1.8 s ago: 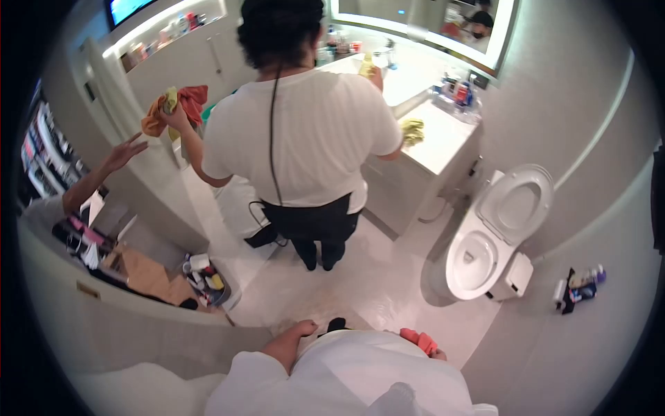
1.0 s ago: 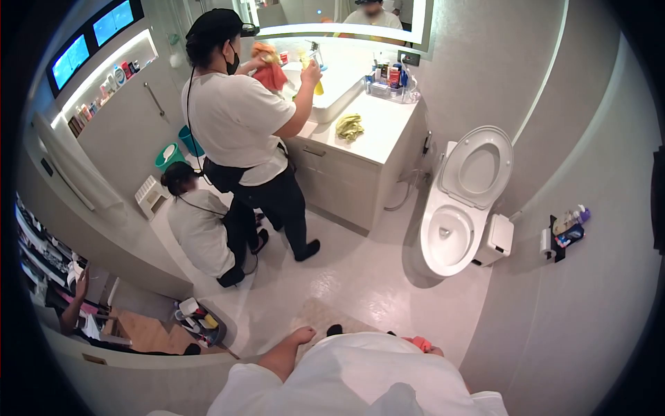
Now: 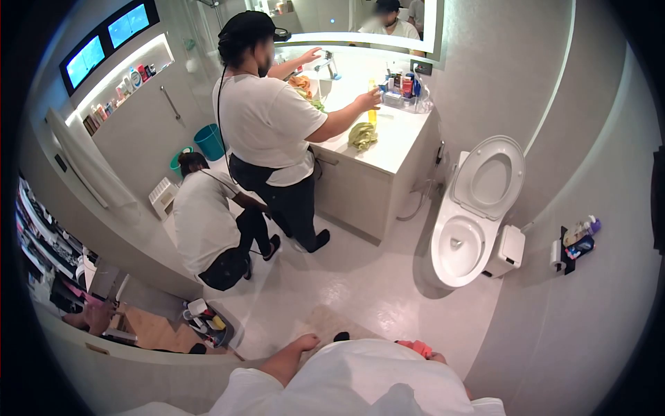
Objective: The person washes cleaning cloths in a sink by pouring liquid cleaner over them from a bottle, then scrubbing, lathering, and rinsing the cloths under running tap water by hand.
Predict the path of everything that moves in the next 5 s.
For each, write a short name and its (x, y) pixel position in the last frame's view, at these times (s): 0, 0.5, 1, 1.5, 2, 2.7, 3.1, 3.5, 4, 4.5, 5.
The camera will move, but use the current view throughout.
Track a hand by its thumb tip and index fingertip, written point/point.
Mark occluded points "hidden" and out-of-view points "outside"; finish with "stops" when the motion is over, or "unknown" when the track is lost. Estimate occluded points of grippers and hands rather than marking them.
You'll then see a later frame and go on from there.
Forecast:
coral red cloth: (416, 347) (422, 350) (426, 348) (429, 348) (429, 350) (421, 351) (420, 352) (420, 353) (422, 352) (419, 350) (421, 357)
left hand: (321, 340)/(318, 340) (323, 338)/(319, 338) (325, 341)/(322, 342) (325, 339)/(322, 340) (324, 339)/(322, 340) (325, 341)/(322, 341) (324, 342)/(321, 342) (323, 342)/(320, 341) (325, 339)/(323, 336) (335, 173)/(320, 149) (322, 303)/(326, 303)

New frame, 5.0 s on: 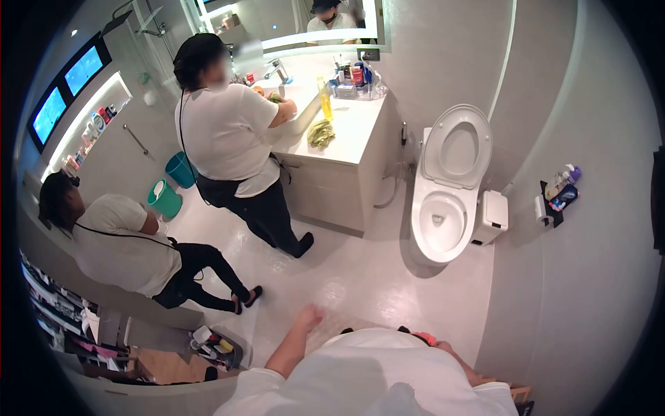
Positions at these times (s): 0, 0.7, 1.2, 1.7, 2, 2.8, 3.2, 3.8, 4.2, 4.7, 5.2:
coral red cloth: (425, 338) (422, 327) (428, 331) (425, 328) (422, 324) (402, 287) (351, 182) (328, 163) (210, 260) (163, 283) (147, 277)
left hand: (313, 304)/(318, 304) (327, 326)/(326, 326) (315, 339)/(314, 340) (323, 329)/(322, 329) (320, 337)/(318, 337) (304, 336)/(304, 335) (250, 347)/(252, 349) (229, 317)/(232, 321) (225, 260)/(219, 255) (159, 286)/(153, 276) (140, 272)/(145, 272)
right hand: (430, 343)/(429, 348) (428, 334)/(433, 337) (427, 336)/(430, 337) (429, 338)/(431, 338) (430, 340)/(433, 338) (423, 259)/(419, 260) (372, 143)/(379, 144) (325, 144)/(335, 132) (211, 256)/(210, 255) (165, 284)/(162, 279) (193, 256)/(193, 254)

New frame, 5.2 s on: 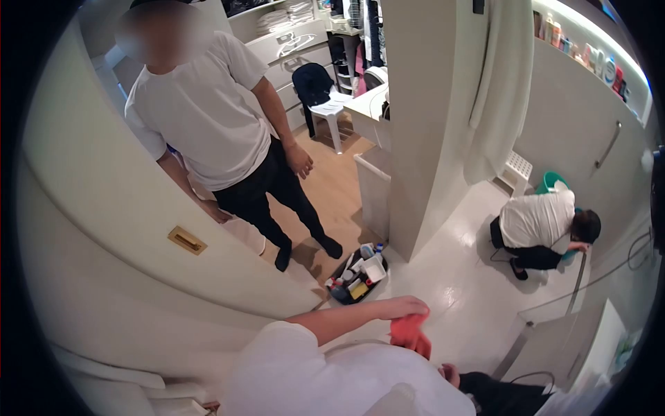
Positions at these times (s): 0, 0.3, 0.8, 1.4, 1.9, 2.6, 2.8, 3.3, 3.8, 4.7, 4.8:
coral red cloth: (409, 333) (406, 310) (480, 294) (543, 272) (567, 306) (590, 313) stops
left hand: (424, 314)/(424, 320) (394, 323)/(397, 316) (435, 286)/(444, 276) (558, 294)/(558, 288) (571, 297)/(567, 304) unknown
right hand: (438, 371)/(443, 368) (501, 348)/(507, 343) (579, 370)/(583, 370) (588, 367)/(589, 372) (603, 354)/(604, 356) unknown

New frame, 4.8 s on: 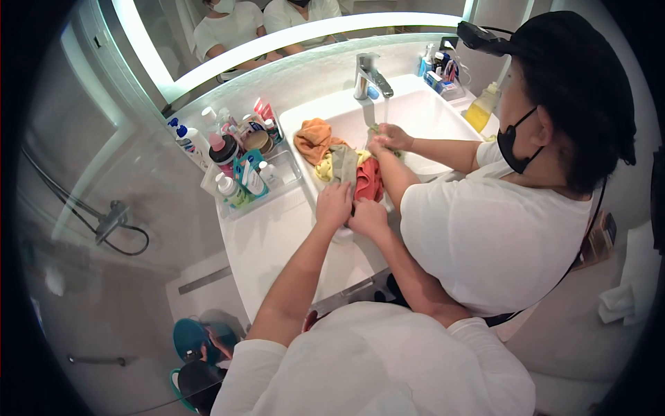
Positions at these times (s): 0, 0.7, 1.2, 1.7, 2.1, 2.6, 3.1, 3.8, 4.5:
left hand: (348, 191)/(348, 183) (350, 200)/(346, 198) (348, 195)/(345, 192) (349, 198)/(346, 195) (350, 193)/(347, 187) (350, 194)/(347, 185) (343, 215)/(340, 205) (358, 267)/(346, 240) (359, 287)/(359, 270)
right hand: (349, 216)/(355, 209) (342, 215)/(352, 210) (341, 215)/(353, 209) (342, 217)/(351, 213) (344, 216)/(354, 212) (346, 216)/(355, 210) (344, 253)/(342, 228) (351, 283)/(343, 265) (355, 297)/(349, 289)

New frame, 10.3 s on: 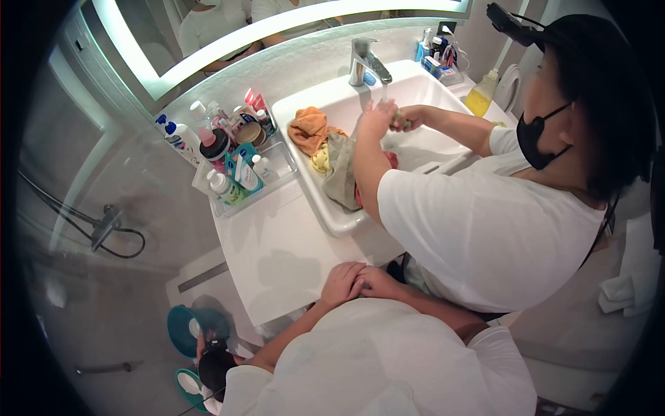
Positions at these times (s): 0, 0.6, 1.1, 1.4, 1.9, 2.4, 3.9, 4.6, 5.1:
grey cloth: (340, 172) (340, 172) (340, 172) (340, 172) (340, 172) (344, 170) (422, 139) (422, 139) (406, 140)
orange cloth: (309, 129) (309, 129) (309, 129) (309, 129) (309, 129) (309, 129) (384, 109) (397, 105) (397, 105)
right hand: (358, 289)/(355, 285) (359, 290)/(353, 284) (358, 289)/(354, 284) (358, 288)/(355, 284) (362, 204)/(359, 197) (344, 176)/(340, 161) (393, 116)/(393, 114) (493, 101)/(511, 97) (474, 104)/(478, 97)

